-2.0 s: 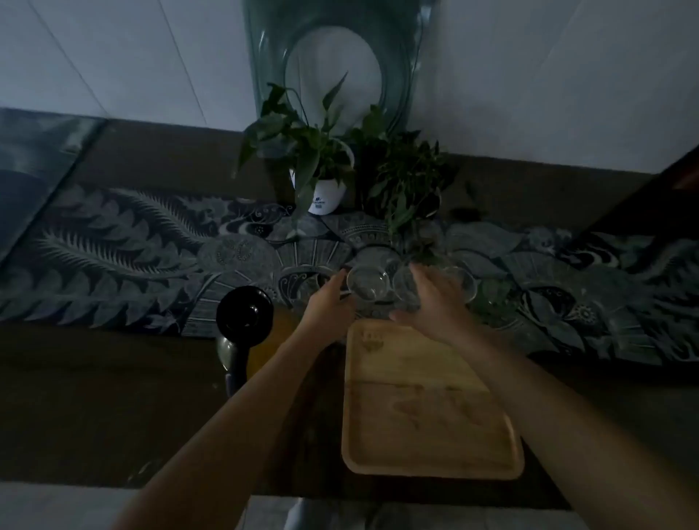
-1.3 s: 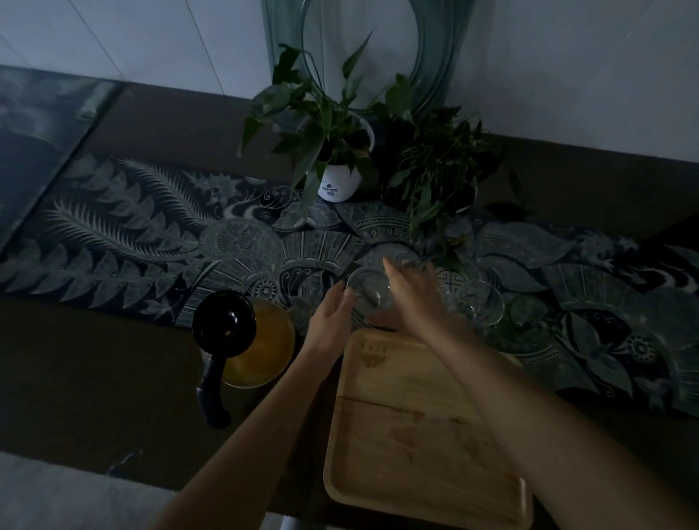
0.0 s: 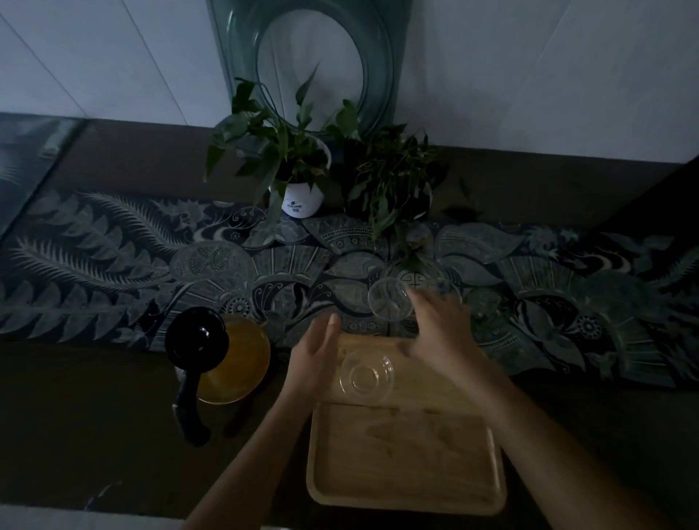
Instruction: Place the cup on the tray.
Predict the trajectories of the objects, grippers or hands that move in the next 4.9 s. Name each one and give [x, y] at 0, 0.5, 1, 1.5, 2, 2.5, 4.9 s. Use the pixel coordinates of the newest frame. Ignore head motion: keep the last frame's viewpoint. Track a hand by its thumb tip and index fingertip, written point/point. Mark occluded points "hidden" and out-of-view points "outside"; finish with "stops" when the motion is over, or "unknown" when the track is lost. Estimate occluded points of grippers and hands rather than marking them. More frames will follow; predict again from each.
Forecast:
clear glass cup: [390, 298] [386, 299] [386, 281] [448, 380] [443, 392] [447, 386] [447, 386]
clear glass cup: [441, 292] [441, 292] [441, 292] [441, 292] [441, 292] [441, 292] [364, 465]
left hand: [336, 317]/[346, 324] [373, 274]/[369, 290] [368, 268]/[371, 269] [451, 398]/[436, 364] [451, 404]/[437, 374] [436, 275]/[431, 283] [321, 482]/[330, 461]
right hand: [397, 343]/[408, 281] [388, 327]/[395, 264] [385, 310]/[401, 248] [448, 407]/[463, 334] [441, 422]/[458, 345] [441, 325]/[469, 266] [355, 524]/[394, 431]

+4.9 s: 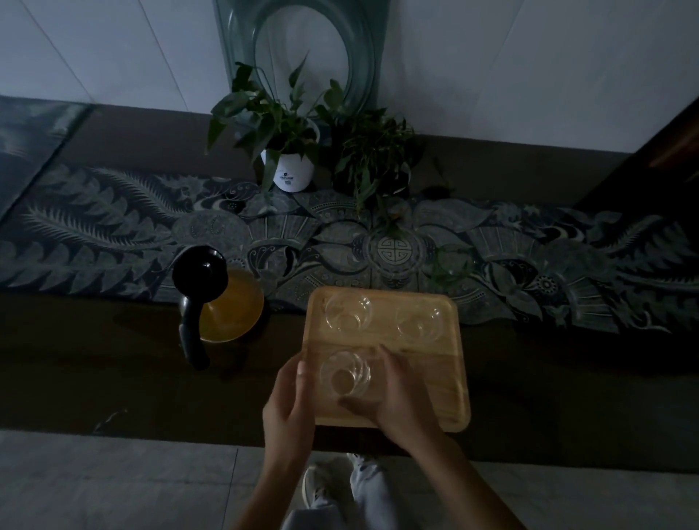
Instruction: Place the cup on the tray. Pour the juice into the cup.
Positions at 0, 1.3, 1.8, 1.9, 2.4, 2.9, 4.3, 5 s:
green glass cup: [450, 270] [496, 260] [431, 377] [427, 378] [423, 370] stops
glass juice carafe with black handle: [217, 296] [217, 296] [217, 296] [217, 296] [217, 296] [217, 296] [215, 296] [333, 374]
left hand: [308, 358]/[315, 350] [467, 225]/[479, 213] unknown
right hand: [336, 399]/[371, 344] [482, 275]/[512, 234] [417, 400]/[434, 363] [410, 395]/[429, 364] [434, 356]/[447, 339] [437, 320]/[434, 321] [205, 297]/[197, 320] [360, 395]/[367, 464]

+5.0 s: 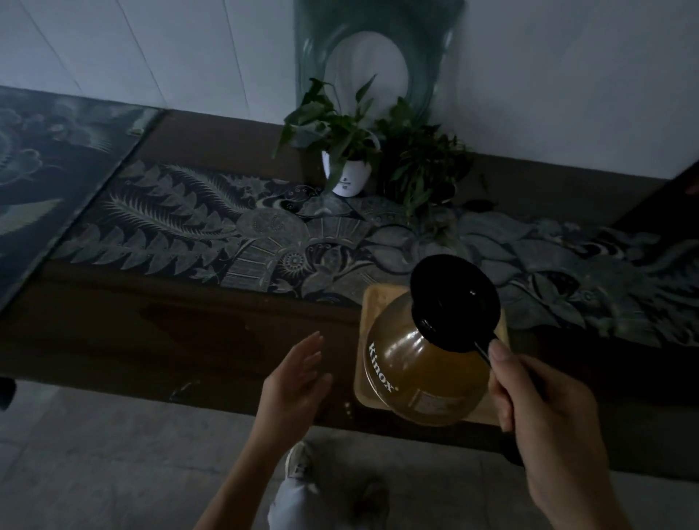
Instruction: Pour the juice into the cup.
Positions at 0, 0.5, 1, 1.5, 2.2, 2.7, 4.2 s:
glass juice carafe with black handle: [434, 344] [472, 415] [464, 422] [464, 430] [464, 429] [467, 428] [467, 419]
left hand: [329, 382]/[320, 336] [407, 399]/[389, 337] [415, 394]/[396, 338] [417, 395]/[399, 341] [410, 392]/[400, 340] stops
right hand: [494, 345]/[494, 406] [507, 400]/[518, 448] [488, 403]/[501, 442] [470, 394]/[492, 428] [447, 377]/[478, 402] [440, 368]/[468, 385] [429, 358]/[457, 372]

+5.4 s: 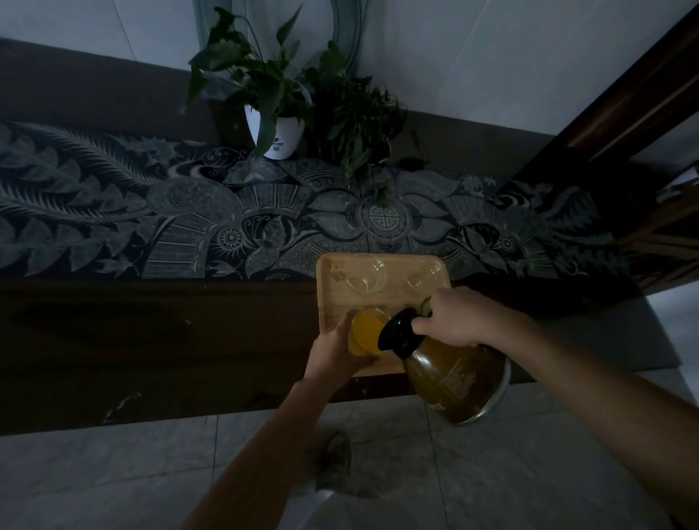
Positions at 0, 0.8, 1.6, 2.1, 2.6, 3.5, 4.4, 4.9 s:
glass juice carafe with black handle: [449, 369] [438, 377] [457, 385] [552, 369] [554, 344] [526, 330] [520, 328] [527, 330]
left hand: [378, 360]/[363, 308] [384, 359]/[365, 307] [387, 358]/[359, 307] [454, 380]/[413, 345] [463, 337]/[421, 309] [458, 347]/[423, 314] stops
right hand: [409, 321]/[440, 330] [419, 338]/[455, 358] [482, 369]/[498, 405] [575, 349]/[596, 381] [548, 317]/[584, 336] [489, 306]/[525, 310] [471, 307]/[496, 302] [475, 306]/[499, 302]

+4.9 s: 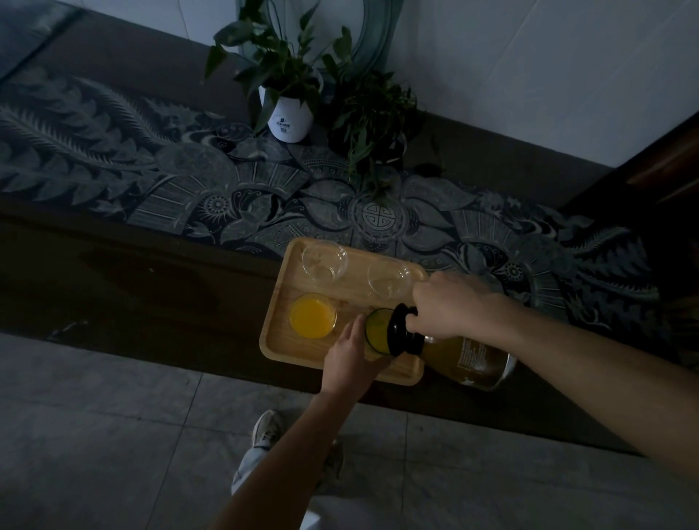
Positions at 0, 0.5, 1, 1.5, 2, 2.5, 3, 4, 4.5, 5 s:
glass juice carafe with black handle: [457, 351] [464, 351] [468, 352] [469, 351] [469, 354] [475, 367] [491, 361] [470, 280] [464, 276] [460, 275]
left hand: [396, 358]/[368, 310] [395, 359]/[369, 311] [393, 360]/[367, 312] [394, 359]/[369, 310] [393, 361]/[368, 313] [400, 362]/[370, 315] [382, 351]/[365, 319] [391, 288]/[394, 245] [395, 293]/[396, 248] [397, 292]/[392, 249]
right hand: [409, 313]/[431, 312] [417, 311]/[439, 312] [421, 312]/[445, 314] [420, 312]/[446, 313] [424, 311]/[457, 314] [451, 328]/[502, 347] [494, 326]/[511, 347] [457, 256]/[496, 271] [437, 249]/[475, 256] [422, 249]/[448, 244]

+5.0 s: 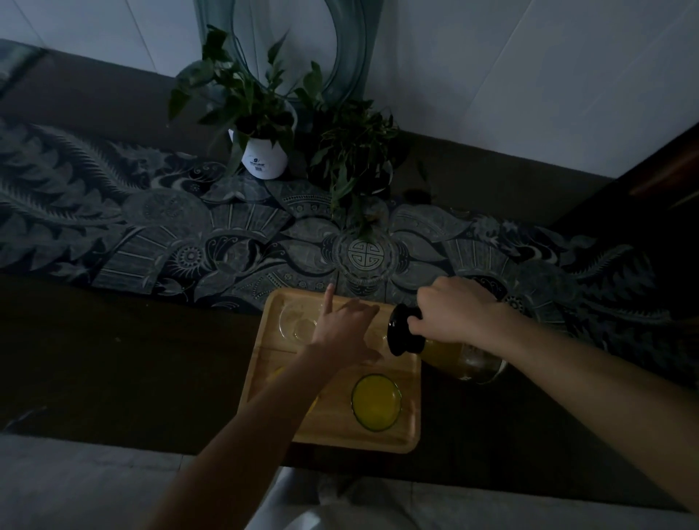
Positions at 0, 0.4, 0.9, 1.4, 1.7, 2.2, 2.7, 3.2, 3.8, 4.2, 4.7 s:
glass juice carafe with black handle: [451, 348] [447, 344] [440, 341] [441, 345] [443, 345] [443, 345] [442, 344] [442, 344] [462, 352] [472, 325] [404, 263]
left hand: [385, 355]/[378, 303] [385, 355]/[378, 303] [383, 356]/[377, 305] [384, 358]/[376, 304] [384, 357]/[376, 301] [384, 359]/[372, 298] [379, 359]/[368, 305] [377, 360]/[365, 300] [331, 328]/[302, 288] [330, 354]/[292, 298] [324, 344]/[290, 296]
right hand: [408, 314]/[436, 313] [399, 314]/[416, 306] [392, 314]/[404, 304] [393, 316]/[405, 305] [396, 317]/[409, 309] [393, 317]/[408, 309] [392, 316]/[403, 306] [393, 316]/[408, 307] [428, 317]/[474, 325] [447, 288]/[495, 296] [368, 254]/[409, 240]

